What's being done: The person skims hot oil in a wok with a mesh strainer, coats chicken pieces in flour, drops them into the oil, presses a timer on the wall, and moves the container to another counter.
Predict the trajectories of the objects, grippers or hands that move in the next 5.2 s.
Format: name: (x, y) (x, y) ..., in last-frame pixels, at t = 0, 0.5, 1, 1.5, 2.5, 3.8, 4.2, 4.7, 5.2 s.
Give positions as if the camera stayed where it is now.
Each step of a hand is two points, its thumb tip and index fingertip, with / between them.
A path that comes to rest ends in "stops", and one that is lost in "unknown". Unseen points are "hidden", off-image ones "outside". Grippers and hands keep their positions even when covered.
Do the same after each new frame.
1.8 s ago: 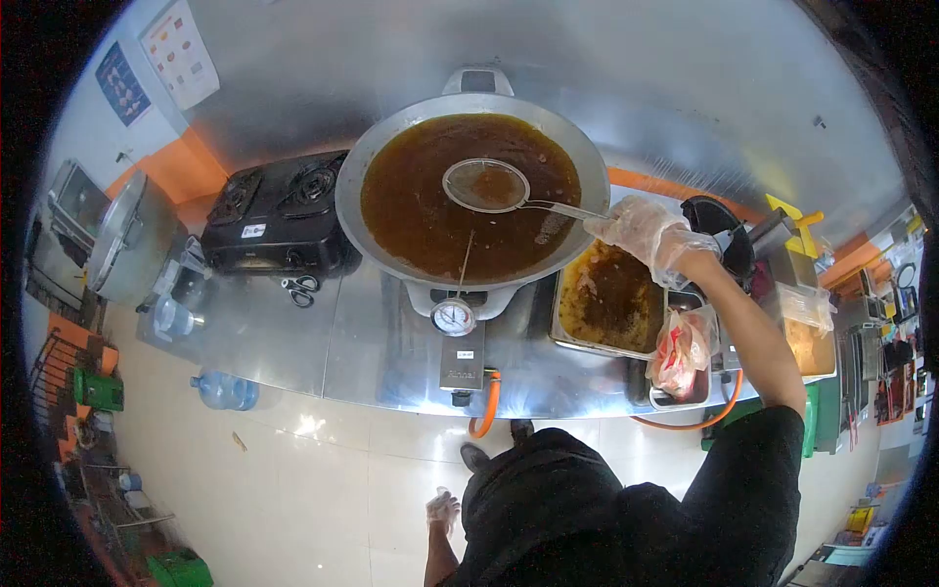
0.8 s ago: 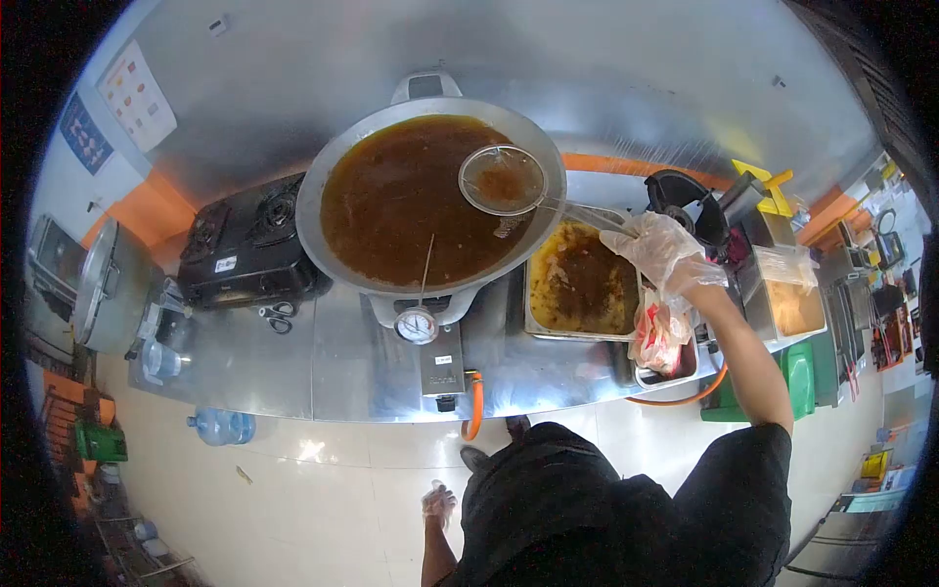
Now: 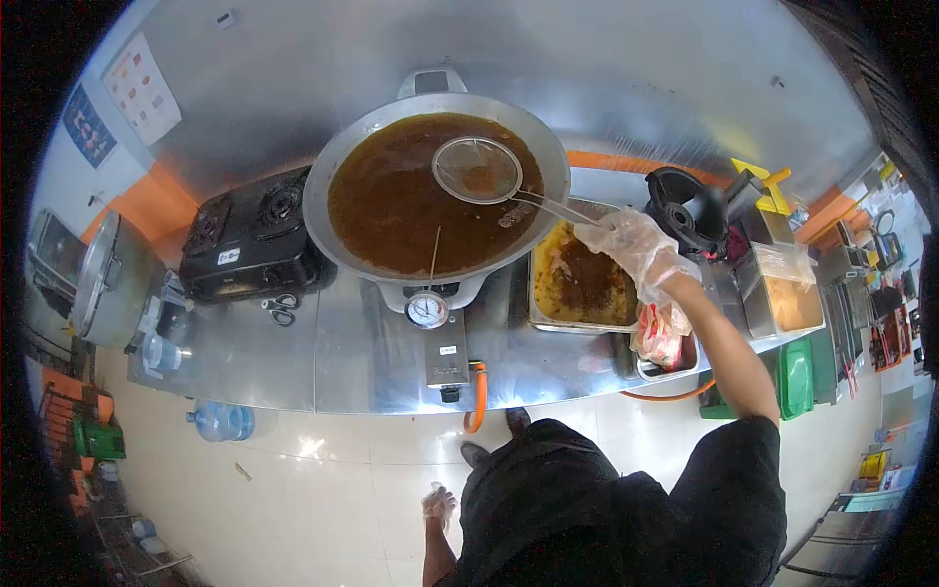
mesh strainer: (478, 170) (502, 195) (503, 197) (628, 217) (608, 236) (633, 135) (532, 169) (494, 238) (459, 211)
left hand: (442, 485)/(443, 488) (439, 483)/(438, 486) (442, 487)/(442, 490) (441, 483)/(440, 488) (441, 491)/(438, 496) (432, 486)/(434, 491) (440, 481)/(443, 484) (456, 500)/(458, 502) (448, 485)/(451, 484)
right hand: (583, 235)/(598, 240) (585, 284)/(592, 293) (585, 299)/(577, 310) (652, 310)/(649, 309) (653, 315)/(656, 292) (680, 258)/(681, 249) (644, 109)/(641, 99) (473, 90)/(474, 79) (483, 160)/(479, 149)

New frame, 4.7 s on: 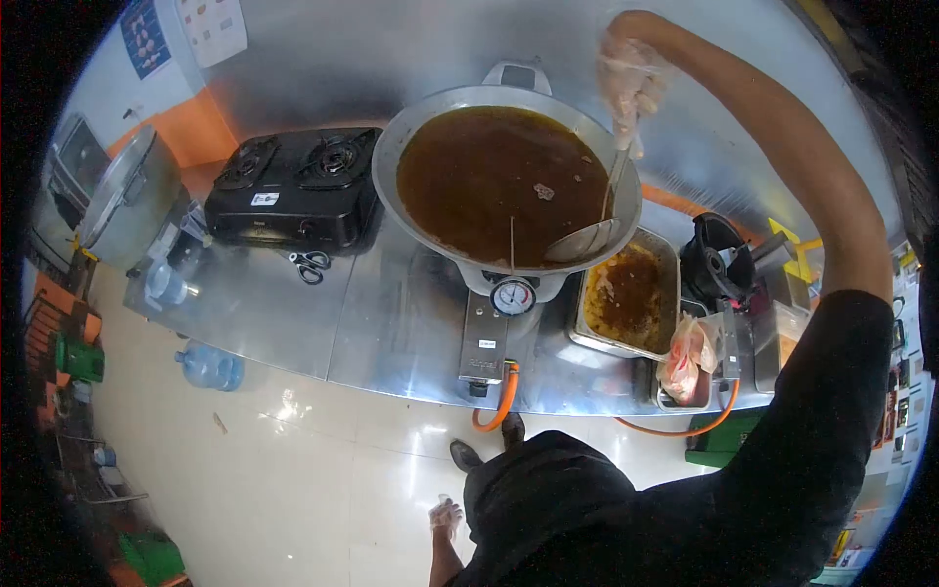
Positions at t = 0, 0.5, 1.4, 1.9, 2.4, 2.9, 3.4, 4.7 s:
mesh strainer: (582, 242) (550, 207) (489, 130) (480, 113) (514, 92) (576, 146) (557, 252) (505, 165)
left hand: (449, 497)/(449, 499) (444, 480)/(447, 480) (439, 487)/(437, 490) (448, 492)/(448, 495) (448, 490)/(449, 492) (450, 488)/(450, 490) (445, 482)/(446, 483) (440, 481)/(439, 483)
right hand: (601, 98)/(598, 87) (587, 164)/(582, 153) (544, 156)/(548, 158) (541, 148)/(547, 150) (581, 131)/(581, 129) (682, 144)/(677, 133) (663, 88)/(665, 96) (544, 169)/(542, 165)

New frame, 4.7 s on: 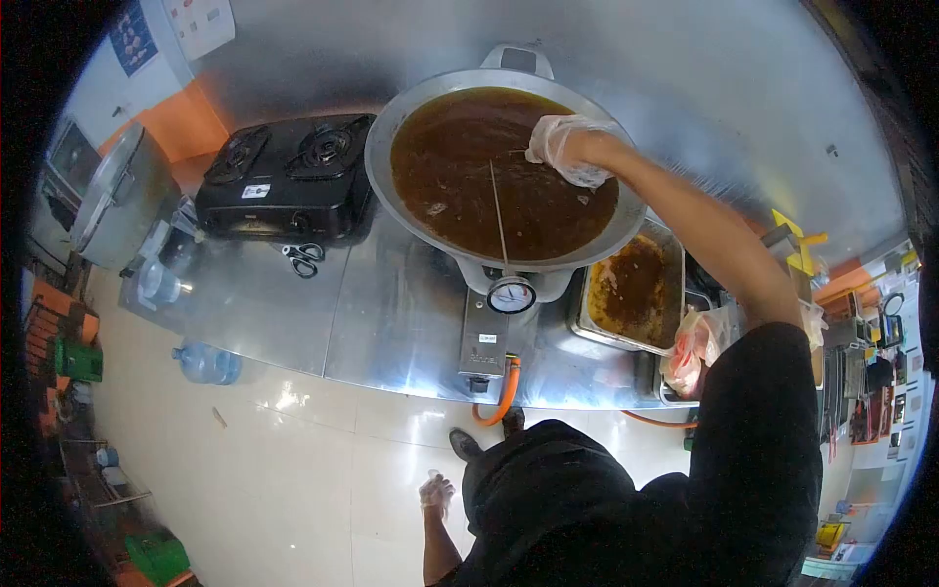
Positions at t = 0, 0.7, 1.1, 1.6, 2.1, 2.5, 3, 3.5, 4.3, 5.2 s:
mesh strainer: (506, 153) (480, 100) (506, 91) (566, 93) (583, 135) (561, 127) (542, 94) (556, 159) (544, 171) (554, 180)
left hand: (441, 474)/(440, 476) (439, 485)/(438, 487) (438, 488)/(438, 491) (433, 480)/(431, 483) (437, 477)/(435, 478) (435, 483)/(433, 483) (428, 485)/(426, 489) (430, 486)/(428, 489) (434, 477)/(432, 480) (438, 475)/(437, 479)
right hand: (547, 157)/(545, 153) (539, 136)/(544, 141) (570, 130)/(571, 135) (642, 150)/(641, 147) (694, 204)/(688, 191) (689, 217)/(682, 197) (672, 209)/(668, 187) (676, 248)/(680, 251) (666, 252)/(665, 247) (680, 240)/(675, 238)

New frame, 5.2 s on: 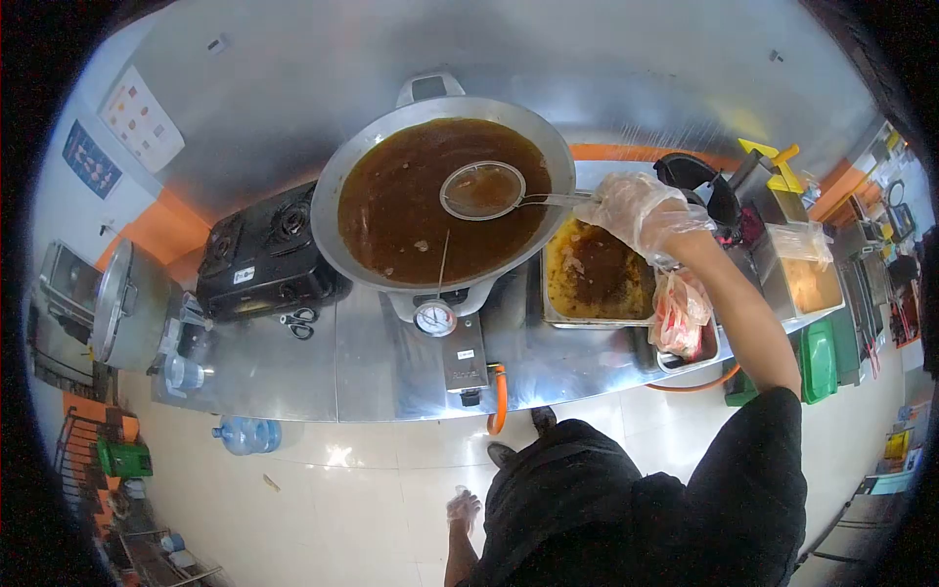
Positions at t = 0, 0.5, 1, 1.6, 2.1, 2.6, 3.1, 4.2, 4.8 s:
mesh strainer: (483, 191) (447, 195) (491, 197) (603, 194) (590, 261) stops
left hand: (467, 490)/(467, 493) (465, 489)/(466, 492) (470, 488)/(472, 490) (454, 493)/(464, 492) (497, 499)/(497, 500) (611, 441)/(608, 437) (826, 298)/(820, 290) (827, 232)/(826, 231) (832, 256)/(827, 253)
right hand: (591, 212)/(593, 210) (564, 225)/(575, 223) (608, 265)/(616, 275) (658, 303)/(657, 304) (657, 350)/(656, 316) (800, 350)/(790, 354) (840, 280)/(838, 287) (827, 244)/(824, 235) (842, 264)/(840, 260)

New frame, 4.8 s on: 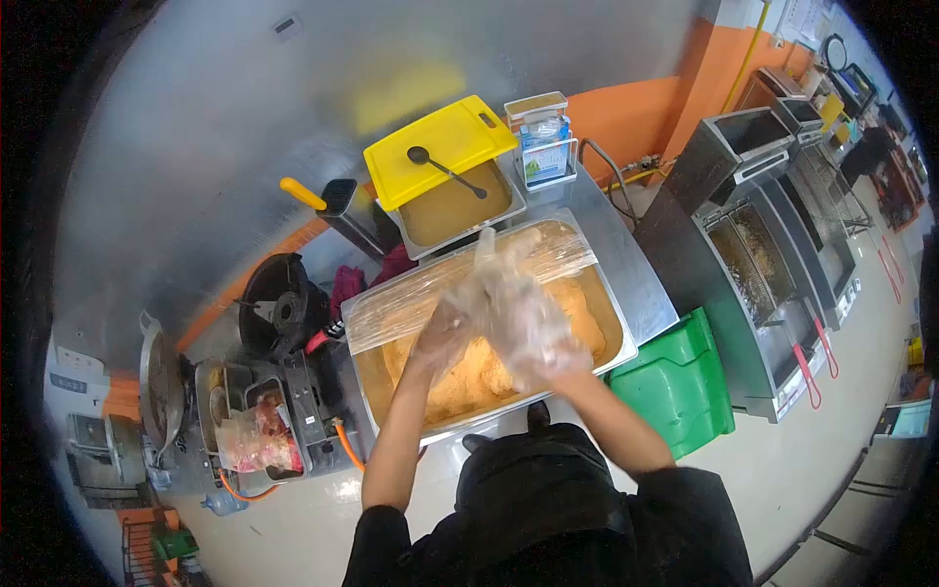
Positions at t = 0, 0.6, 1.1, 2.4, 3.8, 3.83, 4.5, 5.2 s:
large steel flour tray with plastic wrap: (484, 326) (484, 326) (484, 326) (484, 326) (402, 503) (392, 512) (251, 573) (192, 507)
clear plastic glove: (484, 279) (456, 346) (443, 369) hidden hidden hidden hidden hidden
left hand: (474, 310)/(477, 298) (458, 364)/(457, 353) (422, 350)/(463, 346) (473, 377)/(472, 358) (301, 555)/(301, 540) (298, 561)/(297, 546) outside (178, 541)/(178, 532)
right hand: (498, 325)/(498, 312) (466, 398)/(463, 386) (461, 399)/(461, 379) (448, 436)/(450, 430) (414, 442)/(430, 427) (401, 452)/(416, 437) (255, 547)/(264, 546) (191, 489)/(198, 492)

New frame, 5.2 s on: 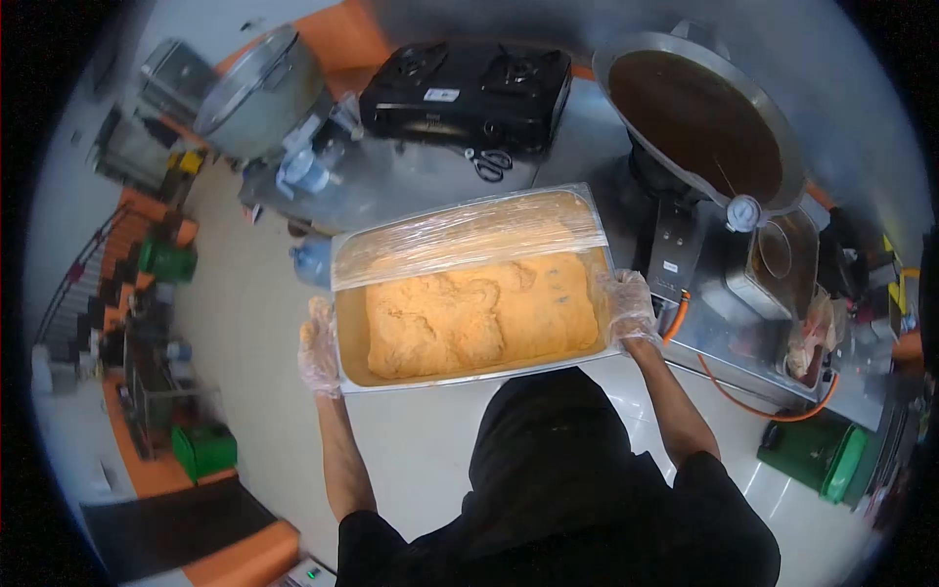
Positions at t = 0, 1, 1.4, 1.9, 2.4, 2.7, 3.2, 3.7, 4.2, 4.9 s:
large steel flour tray with plastic wrap: (472, 289) (473, 227) (475, 225) (474, 230) (473, 227) (475, 226) (486, 247) (495, 249) (493, 240) (484, 249)
flour-coated chicken piece: hidden hidden hidden hidden hidden hidden (532, 200) (577, 38) (657, 85) (539, 33)
left hand: (304, 328)/(313, 304) (409, 215)/(404, 218) (416, 222)/(413, 228) (416, 240)/(416, 246) (415, 234)/(415, 238) (415, 238)/(416, 245) (417, 237)/(418, 242) (411, 245)/(411, 243) stops
right hand: (600, 277)/(604, 292) (507, 230)/(520, 226) (537, 223)/(549, 218) (548, 231)/(549, 223) (538, 220)/(554, 213) (534, 224)/(543, 217) (531, 199)/(545, 194) (598, 2)/(615, 17) (651, 57)/(676, 68) (435, 157)/(491, 135)

